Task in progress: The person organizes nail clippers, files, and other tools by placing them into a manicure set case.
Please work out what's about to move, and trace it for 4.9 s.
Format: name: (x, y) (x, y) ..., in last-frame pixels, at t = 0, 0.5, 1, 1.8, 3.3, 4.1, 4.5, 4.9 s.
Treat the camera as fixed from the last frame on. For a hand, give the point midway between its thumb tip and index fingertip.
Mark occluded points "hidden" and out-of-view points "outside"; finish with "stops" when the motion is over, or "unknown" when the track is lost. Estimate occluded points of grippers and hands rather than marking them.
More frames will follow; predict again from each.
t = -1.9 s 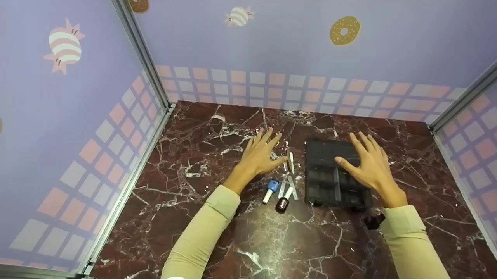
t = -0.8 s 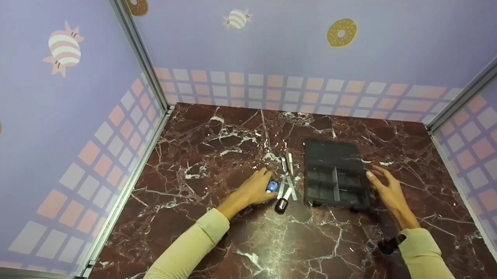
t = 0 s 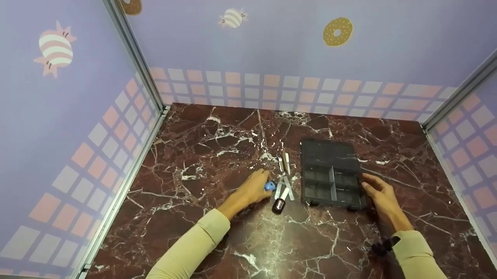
blue nail polish bottle: (269, 187) (287, 180) (320, 182) (323, 194) stops
dark red nail polish bottle: (280, 202) (280, 202) hidden hidden (282, 196) (295, 186) (319, 185) (325, 190)
left hand: (268, 182) (287, 177) (320, 180) (326, 187) (281, 194) (294, 185) (318, 185) (324, 189)

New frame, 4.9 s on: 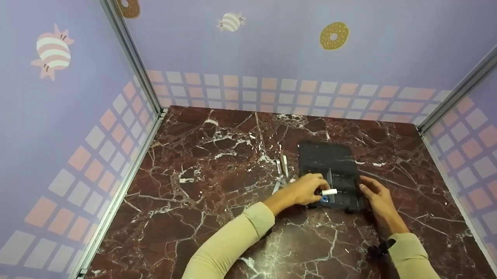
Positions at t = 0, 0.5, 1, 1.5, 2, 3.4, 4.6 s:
flat metal nail file: (277, 186) hidden hidden hidden (289, 191) (321, 173) hidden
left hand: (322, 191) (317, 186) (297, 178) (285, 187) (281, 186) (312, 170) (292, 174)

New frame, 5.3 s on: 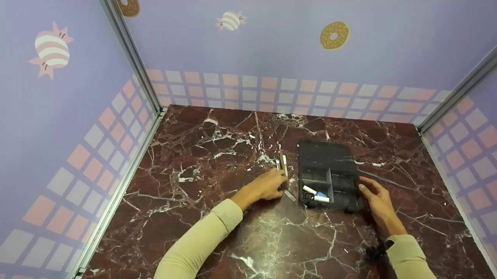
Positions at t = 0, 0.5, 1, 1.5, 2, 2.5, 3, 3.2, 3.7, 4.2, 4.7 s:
thin metal nail file: (289, 195) (291, 190) (293, 185) (296, 181) (310, 176) (320, 176) (316, 178) stops
left hand: (281, 187) (280, 186) (283, 179) (287, 171) (301, 169) (315, 169) (310, 166) (298, 166) (276, 173) (268, 183) (265, 182)

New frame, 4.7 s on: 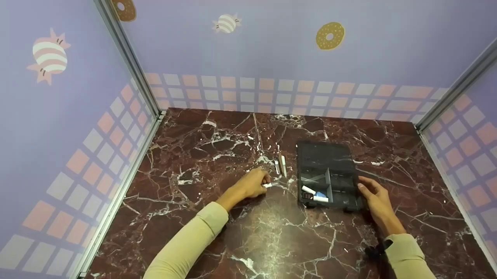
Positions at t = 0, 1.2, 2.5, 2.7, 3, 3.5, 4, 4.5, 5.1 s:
shiny silver manicure tool: (268, 185) (310, 169) (311, 180) stops
brown nail file: (280, 164) hidden hidden hidden hidden hidden (281, 169) (281, 169) (291, 168)
left hand: (264, 183) (301, 167) (308, 167) (299, 162) (291, 158) (285, 161) (280, 169) (278, 167) (286, 165)

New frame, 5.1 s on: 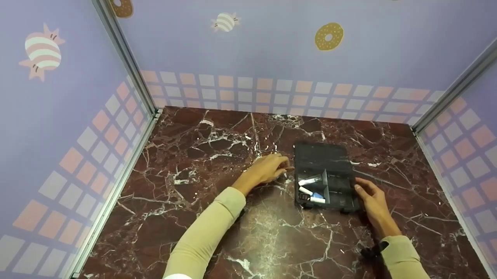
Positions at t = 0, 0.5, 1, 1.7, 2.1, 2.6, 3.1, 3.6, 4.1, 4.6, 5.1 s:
brown nail file: (288, 168) (300, 167) (315, 170) (337, 176) (344, 177) (348, 181) (337, 180) stops
left hand: (284, 166) (296, 165) (311, 167) (331, 173) (339, 175) (342, 178) (326, 172) (288, 162) (268, 166) (262, 170) (269, 166)

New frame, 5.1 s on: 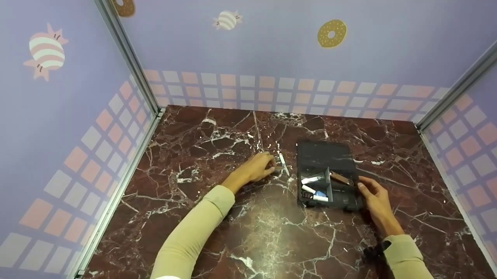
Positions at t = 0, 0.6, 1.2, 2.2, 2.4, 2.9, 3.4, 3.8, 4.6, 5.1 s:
small metal nail clipper: (275, 167) (308, 167) (336, 175) hidden hidden hidden hidden hidden hidden hidden
white-handled nail file: (283, 164) (283, 164) (283, 164) (283, 164) (283, 164) (283, 164) (284, 165) (278, 168) (310, 170) (339, 184)
left hand: (272, 165) (301, 164) (328, 171) (320, 165) (304, 156) (284, 155) (278, 164) (274, 164) (304, 167) (332, 180)

